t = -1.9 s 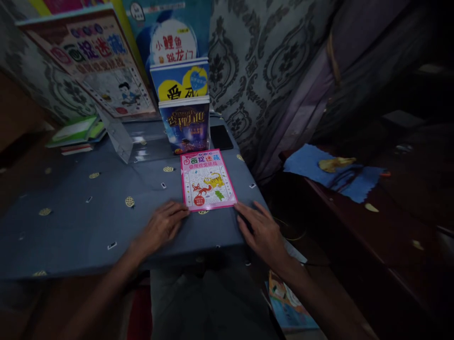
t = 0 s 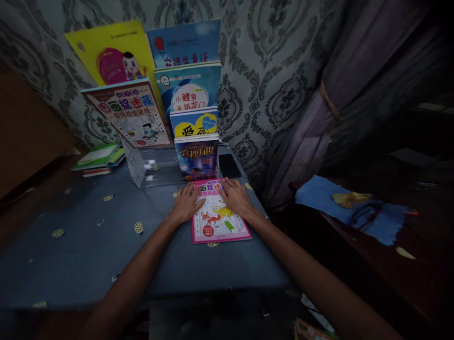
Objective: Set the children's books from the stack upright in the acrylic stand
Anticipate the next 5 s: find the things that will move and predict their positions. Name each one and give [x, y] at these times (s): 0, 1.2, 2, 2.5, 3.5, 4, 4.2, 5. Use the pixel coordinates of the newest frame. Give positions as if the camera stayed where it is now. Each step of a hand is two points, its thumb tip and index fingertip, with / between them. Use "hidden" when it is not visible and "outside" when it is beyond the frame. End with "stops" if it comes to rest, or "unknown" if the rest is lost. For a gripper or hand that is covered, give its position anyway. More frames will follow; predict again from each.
pink children's book with fox and tiger cover: [218, 210] [218, 210] [213, 214] [210, 215] [210, 215] [213, 215] [210, 210] [209, 218]
left hand: [203, 199]/[201, 188] [201, 206]/[198, 193] [187, 194]/[185, 189] [192, 196]/[188, 193] [190, 206]/[189, 193] [192, 208]/[192, 194] [190, 204]/[191, 192] [190, 200]/[188, 192]
right hand: [220, 189]/[220, 183] [220, 223]/[222, 206] [222, 227]/[220, 210] [222, 226]/[219, 210] [224, 225]/[219, 212] [231, 228]/[223, 209] [228, 226]/[221, 208] [225, 223]/[220, 212]

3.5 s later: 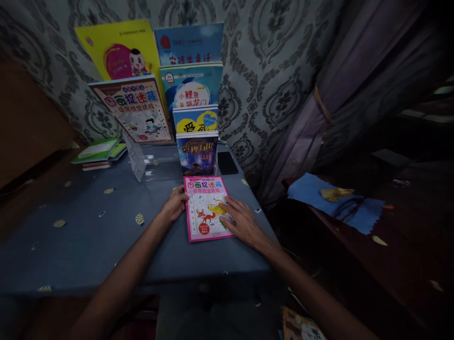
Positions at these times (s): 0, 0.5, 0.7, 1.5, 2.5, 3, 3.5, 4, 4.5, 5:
pink children's book with fox and tiger cover: [209, 207] [212, 207] [208, 203] [208, 210] [209, 208] [209, 208] [207, 208] [191, 213] [161, 212] [158, 215]
left hand: [189, 199]/[189, 187] [192, 200]/[191, 188] [190, 197]/[191, 186] [190, 194]/[188, 186] [188, 199]/[191, 188] [187, 198]/[190, 188] [187, 193]/[188, 182] [170, 187]/[174, 182] [121, 197]/[136, 201] [126, 208]/[141, 204]
right hand: [221, 217]/[217, 205] [228, 220]/[221, 202] [226, 218]/[219, 201] [222, 215]/[218, 205] [211, 193]/[211, 183] [213, 217]/[213, 201] [214, 217]/[213, 202] unknown

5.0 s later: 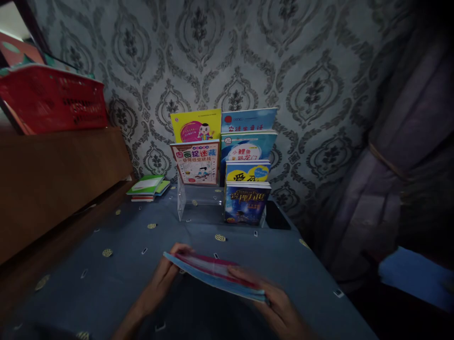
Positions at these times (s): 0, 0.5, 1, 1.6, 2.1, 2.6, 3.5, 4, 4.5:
pink children's book with fox and tiger cover: [215, 273] [206, 263] [190, 193] [196, 154] [196, 161] stops
left hand: [181, 256]/[190, 251] [177, 249]/[186, 243] [171, 194]/[175, 186] [177, 158]/[180, 154] [179, 165]/[180, 163] [179, 160]/[180, 162] [180, 159]/[180, 160] [182, 164]/[183, 163] [183, 164]/[182, 165]
right hand: [246, 292]/[233, 281] [236, 271]/[223, 260] [217, 204]/[206, 193] [212, 154]/[208, 152] [223, 156]/[216, 139] [215, 166]/[210, 155] [208, 168]/[205, 163] [206, 169]/[205, 163] [205, 171]/[206, 164]

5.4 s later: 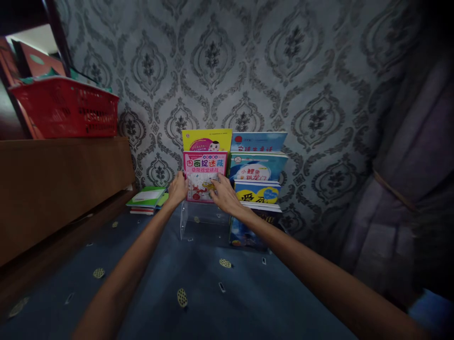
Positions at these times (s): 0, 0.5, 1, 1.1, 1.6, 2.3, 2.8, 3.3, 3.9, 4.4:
green children's book: [146, 196] [146, 196] [146, 196] [146, 196] [148, 194] [147, 195] [144, 207] [155, 275] [163, 295] [183, 336]
left hand: [186, 180]/[185, 177] [185, 181]/[185, 179] [180, 191]/[182, 186] [174, 199]/[175, 193] [153, 211]/[154, 198] [145, 207]/[150, 205] [142, 223]/[149, 221] [164, 288]/[173, 281] [149, 256]/[154, 246] [172, 271]/[177, 260]
right hand: [211, 190]/[209, 182] [211, 193]/[207, 184] [210, 203]/[205, 193] [208, 219]/[200, 211] [206, 277]/[198, 274] [206, 278]/[197, 276] [206, 278]/[197, 277] [205, 279]/[195, 277] [206, 281]/[194, 277] [260, 278]/[249, 271]

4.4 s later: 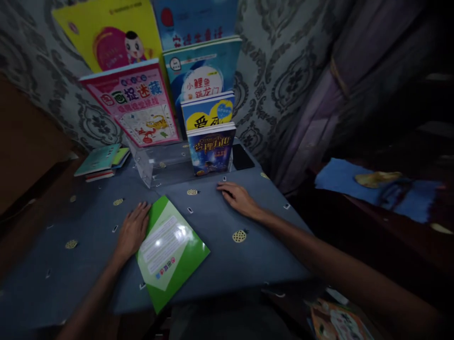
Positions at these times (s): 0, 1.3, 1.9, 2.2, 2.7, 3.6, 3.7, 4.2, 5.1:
green children's book: [168, 250] [249, 231] [245, 231] stops
left hand: [146, 216]/[151, 206] [210, 189]/[216, 186] [213, 213]/[218, 203] [214, 213]/[216, 201] [217, 211]/[216, 197] [221, 208]/[219, 196] [220, 208]/[219, 196] [224, 209]/[220, 197] [261, 205]/[256, 190]
right hand: [222, 192]/[214, 190] [240, 189]/[230, 189] [220, 217]/[211, 200] [231, 212]/[230, 192] [240, 205]/[240, 188] [242, 203]/[241, 191] [244, 203]/[241, 191] [260, 221]/[251, 205] [294, 264]/[274, 245]

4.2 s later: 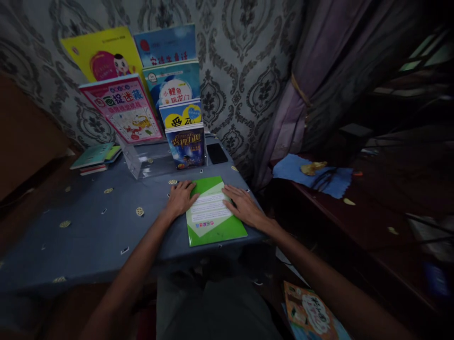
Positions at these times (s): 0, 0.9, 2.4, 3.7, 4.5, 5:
green children's book: [212, 210] [212, 210] [210, 210] [206, 208] [198, 170] [205, 195]
left hand: [197, 193]/[196, 184] [226, 189]/[225, 179] [197, 250]/[205, 232] [180, 232]/[187, 221] [179, 179]/[180, 179] unknown
right hand: [224, 201]/[219, 190] [242, 228]/[230, 216] [243, 239]/[234, 226] [236, 214]/[229, 205] [216, 178]/[221, 187] [221, 195]/[228, 205]

